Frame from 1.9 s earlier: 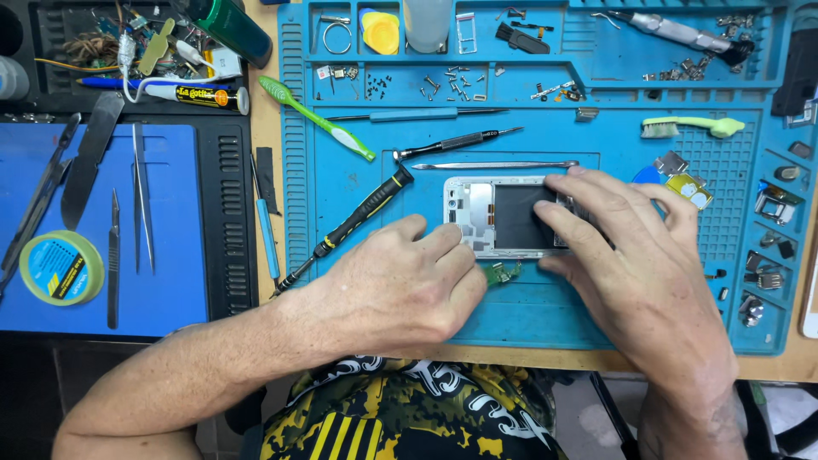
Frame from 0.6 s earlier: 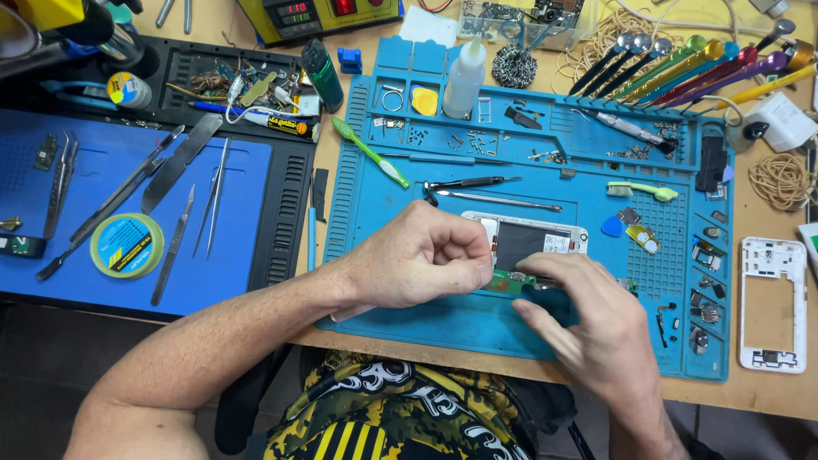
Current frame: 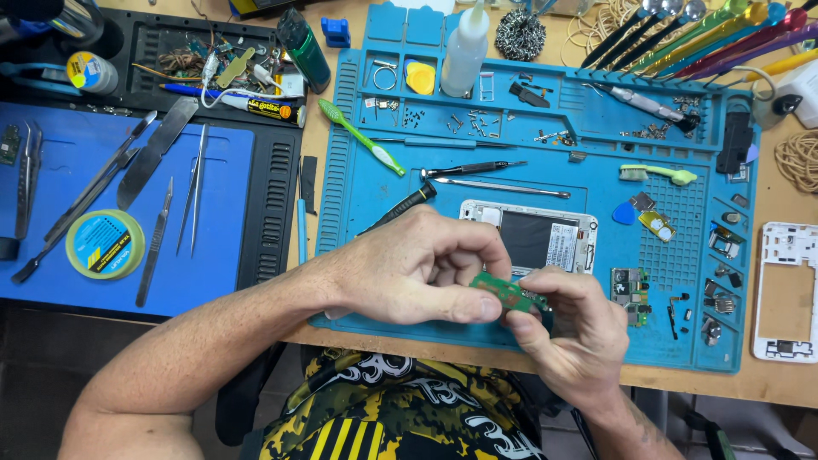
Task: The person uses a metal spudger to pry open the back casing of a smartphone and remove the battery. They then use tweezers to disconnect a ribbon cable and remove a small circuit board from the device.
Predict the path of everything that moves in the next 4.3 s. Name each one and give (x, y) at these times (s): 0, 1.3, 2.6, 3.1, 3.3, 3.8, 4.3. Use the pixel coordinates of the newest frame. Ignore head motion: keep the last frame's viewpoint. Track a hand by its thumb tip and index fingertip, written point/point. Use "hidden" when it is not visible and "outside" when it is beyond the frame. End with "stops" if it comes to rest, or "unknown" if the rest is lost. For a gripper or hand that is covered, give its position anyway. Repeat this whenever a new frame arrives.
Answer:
small green circuit board: (509, 295) hidden (517, 276) (512, 288) (512, 285) (517, 283) (551, 296)
dark green and blue vape: (304, 52) (529, 393) hidden hidden hidden outside (616, 444)
left hand: (500, 316)/(499, 300) (536, 396)/(536, 351) unknown
right hand: (516, 324)/(533, 289) (484, 293)/(496, 271) (515, 305)/(527, 281) (517, 316)/(531, 289) (516, 312)/(532, 288) (525, 312)/(540, 287) (544, 311)/(544, 301)

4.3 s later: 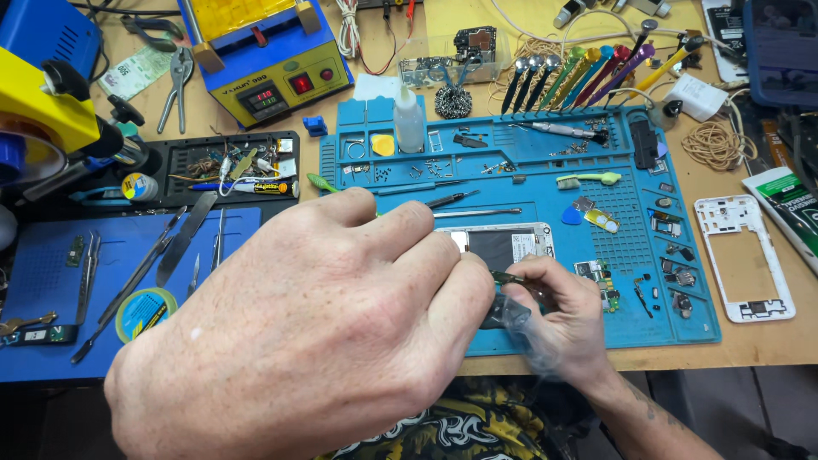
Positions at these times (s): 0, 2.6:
dark green and blue vape: (511, 317) (483, 399)
left hand: (453, 289)/(419, 318) (237, 382)/(333, 387)
right hand: (510, 295)/(510, 288) (523, 280)/(525, 270)

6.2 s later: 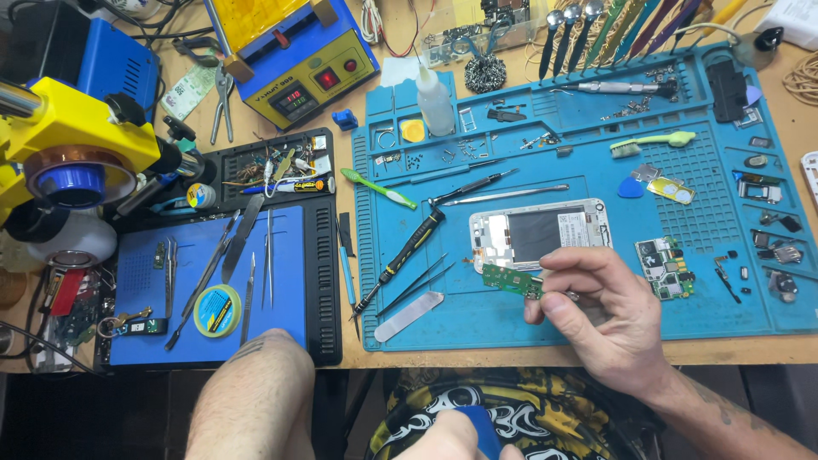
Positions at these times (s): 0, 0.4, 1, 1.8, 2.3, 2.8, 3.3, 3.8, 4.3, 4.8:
small green circuit board: (514, 281) (515, 274) (516, 274) (517, 277) (522, 272) (516, 275) (516, 274) (525, 278) (514, 267) (494, 274)
dark green and blue vape: hidden (486, 427) (494, 422) (396, 373) (311, 104) (320, 150) (325, 152) (322, 137) stops
right hand: (549, 305)/(549, 271) (551, 299)/(551, 265) (553, 300)/(554, 266) (553, 302)/(552, 270) (555, 292)/(561, 259) (544, 289)/(551, 254) (540, 286)/(549, 253) (558, 301)/(565, 272) (549, 291)/(555, 260) (532, 293)/(527, 271)

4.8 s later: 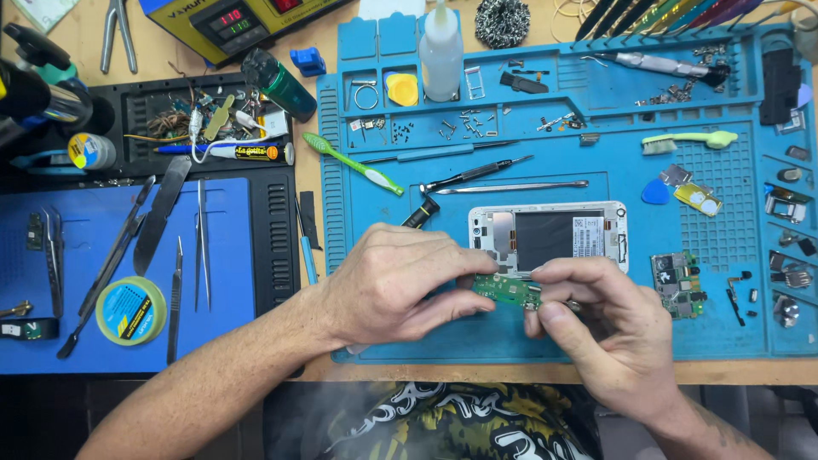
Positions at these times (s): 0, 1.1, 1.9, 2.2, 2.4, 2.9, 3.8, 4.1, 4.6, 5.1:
small green circuit board: (507, 291) (511, 319) (527, 319) (521, 309) (520, 307) (519, 306) (519, 309) (521, 306) (520, 305) (500, 294)
left hand: (494, 311)/(491, 276) (496, 322)/(490, 314) (497, 328)/(506, 308) (511, 333)/(501, 294) (509, 330)/(498, 294) (510, 329)/(499, 294) (507, 329)/(500, 293) (504, 326)/(497, 287) (501, 318)/(499, 289) (489, 316)/(477, 285)
right hand: (547, 312)/(540, 283) (515, 324)/(510, 306) (531, 339)/(529, 309) (526, 328)/(542, 301) (524, 328)/(540, 298) (517, 327)/(530, 294) (515, 334)/(538, 299) (517, 332)/(541, 296) (526, 326)/(542, 302) (537, 324)/(553, 297)

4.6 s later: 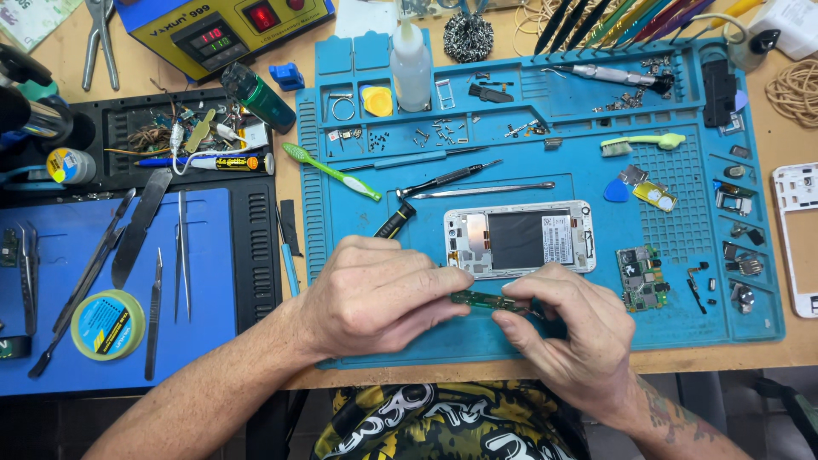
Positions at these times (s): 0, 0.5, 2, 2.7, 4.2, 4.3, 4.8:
small green circuit board: (491, 302) (471, 292) (468, 293) (486, 297) (489, 299) (489, 303) (484, 309)
left hand: (472, 313)/(468, 285) (459, 311)/(448, 282) (452, 307)/(444, 285) (445, 295)/(452, 291) (437, 289)/(464, 292) (433, 293)/(465, 295) (443, 301)/(466, 306)
right hand: (498, 322)/(513, 299) (509, 321)/(523, 294) (512, 316)/(520, 297) (531, 317)/(523, 306) (507, 304)/(516, 305) (501, 307)/(510, 308) (491, 319)/(504, 317)

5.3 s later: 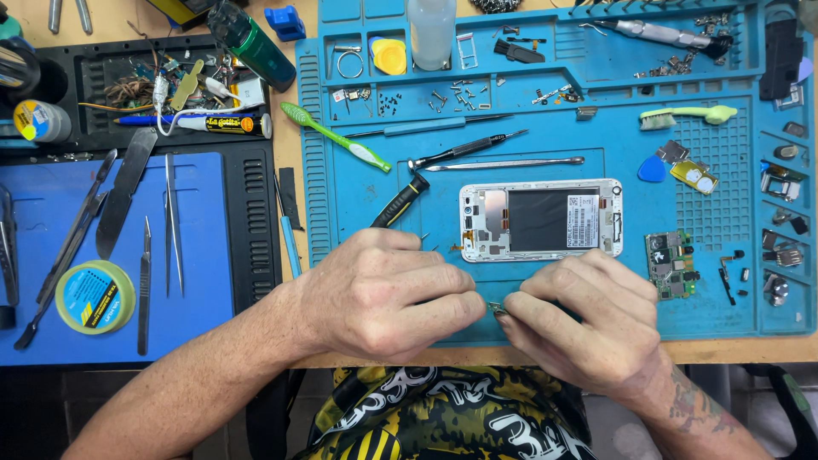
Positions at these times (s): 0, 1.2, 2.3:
small green circuit board: (495, 308) (504, 307) (469, 286)
left hand: (489, 353)/(470, 311) (483, 316)/(468, 302) (368, 167)/(347, 169)
right hand: (504, 314)/(515, 311) (514, 319)/(528, 316) (498, 288)/(506, 289)

